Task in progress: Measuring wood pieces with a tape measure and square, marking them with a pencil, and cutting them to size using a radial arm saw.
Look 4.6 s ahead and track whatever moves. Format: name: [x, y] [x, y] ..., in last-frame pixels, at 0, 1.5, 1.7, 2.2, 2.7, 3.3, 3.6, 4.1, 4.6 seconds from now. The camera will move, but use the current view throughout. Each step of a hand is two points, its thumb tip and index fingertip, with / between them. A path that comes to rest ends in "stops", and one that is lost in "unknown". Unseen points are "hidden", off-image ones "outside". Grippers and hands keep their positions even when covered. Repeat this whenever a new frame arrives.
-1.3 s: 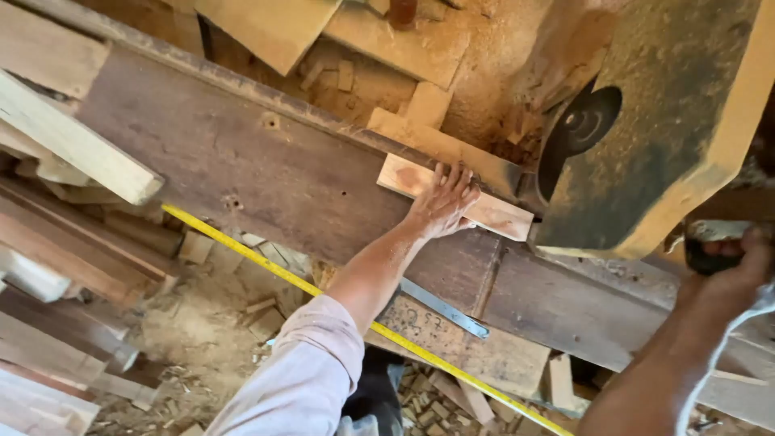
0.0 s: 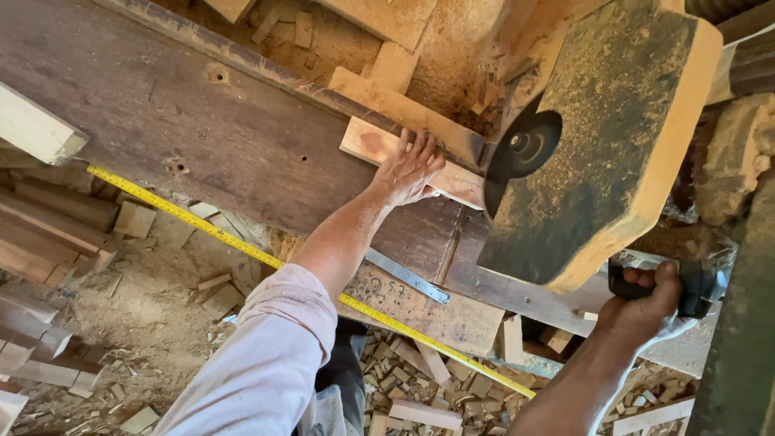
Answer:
radial arm saw head with blade guard and handle: [599, 151] [602, 148] [614, 108] [617, 93] [614, 97] [606, 109] [605, 132] [596, 146] [583, 182]
short reddish wood block with a dark knot: [418, 166] [419, 166] [419, 165] [403, 198] [414, 163] stops
left hand: [433, 195]/[437, 157] [439, 196]/[438, 159] [446, 194]/[445, 154] [427, 223]/[428, 186] [435, 192]/[444, 153] [438, 195]/[441, 152] stops
right hand: [660, 269]/[668, 272] [660, 267]/[669, 269] [672, 223]/[686, 221] [685, 189]/[692, 190] [685, 188]/[693, 190] [670, 222]/[680, 225] [665, 244]/[665, 252] [654, 269]/[654, 276] [643, 311]/[637, 321]

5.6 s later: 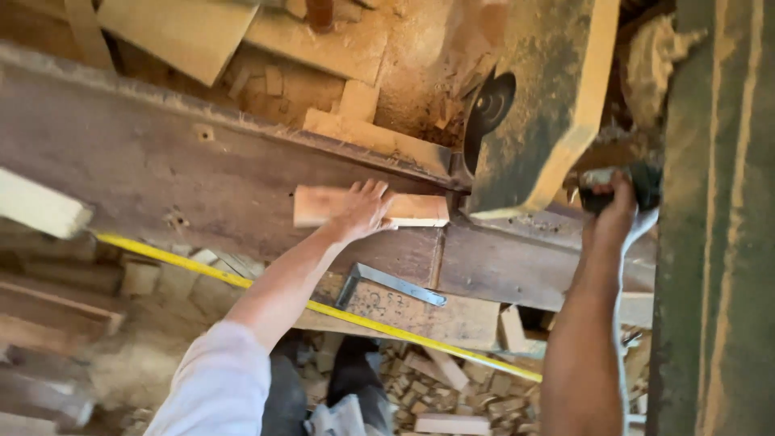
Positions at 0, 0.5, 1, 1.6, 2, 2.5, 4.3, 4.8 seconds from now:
radial arm saw head with blade guard and handle: [539, 103] [521, 144] stops
short reddish wood block with a dark knot: [371, 208] [348, 307] outside [385, 431] [434, 399] [466, 374] stops
left hand: [390, 227]/[389, 200] [371, 324]/[361, 326] outside outside outside/[449, 425] outside/[428, 416] [506, 435]/[524, 419] outside/[541, 433]
right hand: [625, 172]/[617, 186] [497, 302]/[492, 289] outside outside outside outside unknown

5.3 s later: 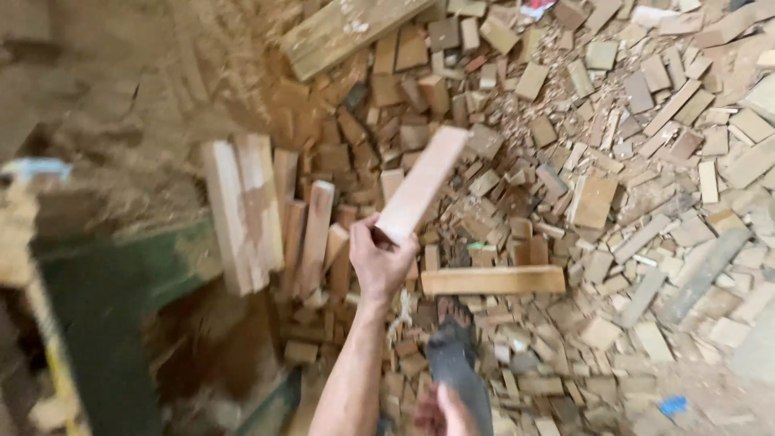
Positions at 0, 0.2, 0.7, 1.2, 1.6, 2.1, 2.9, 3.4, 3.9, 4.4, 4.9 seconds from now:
pink wood block: [421, 185] [410, 339] outside hidden outside outside outside outside outside outside outside
left hand: [409, 237]/[377, 220] [401, 380]/[377, 339] outside outside outside outside outside outside outside outside outside
right hand: [446, 385]/[429, 386] [473, 362]/[429, 346] [448, 392]/[425, 382] outside outside outside outside outside outside outside outside

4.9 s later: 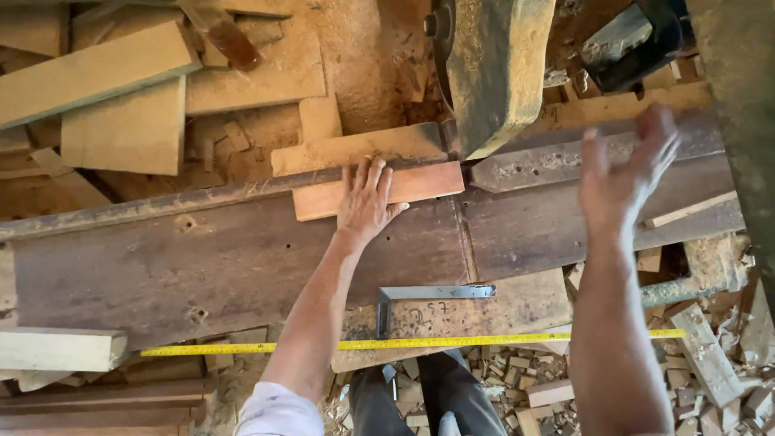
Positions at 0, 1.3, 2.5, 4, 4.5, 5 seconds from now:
radial arm saw head with blade guard and handle: [494, 70] [512, 54] [539, 128] [507, 27] [504, 28] [512, 54]
left hand: [405, 202]/[387, 169] [418, 198]/[402, 167] [425, 201]/[398, 173] [417, 198]/[399, 162] [425, 197]/[405, 162] [425, 198]/[401, 165]
right hand: [601, 133]/[653, 103] [665, 112]/[668, 131] [709, 223]/[693, 247] [640, 41]/[651, 39] [644, 53]/[653, 57] [664, 117]/[675, 124]

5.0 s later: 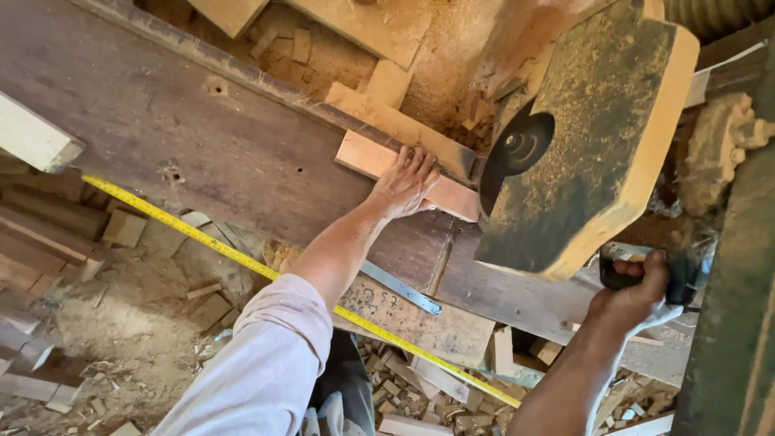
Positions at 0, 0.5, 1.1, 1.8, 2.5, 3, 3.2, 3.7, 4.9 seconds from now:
radial arm saw head with blade guard and handle: [590, 145] [579, 172] [563, 219] [594, 132] [556, 164] [556, 164] hidden hidden hidden
pink wood block: [408, 176] [407, 177] [402, 182] [377, 196] [326, 389] [316, 435] [325, 424] [430, 350] [450, 354]
left hand: [433, 208]/[433, 169] [432, 209]/[434, 170] [432, 213]/[432, 172] [405, 223]/[409, 186] outside/[330, 393] outside outside outside/[462, 409] outside
right hand: [651, 255]/[656, 264] [636, 294]/[641, 296] [628, 350]/[613, 363] [662, 204]/[668, 215] [420, 424]/[370, 425] outside outside outside outside

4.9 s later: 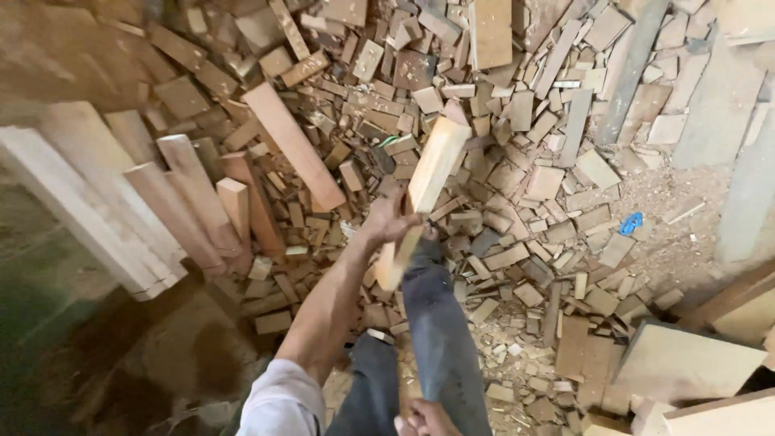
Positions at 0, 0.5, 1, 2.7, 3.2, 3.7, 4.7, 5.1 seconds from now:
yellowish wood plank: [424, 200] outside outside outside outside outside outside outside
left hand: [424, 216]/[410, 196] outside outside outside outside outside outside outside
right hand: [407, 399]/[418, 418] outside outside outside unknown

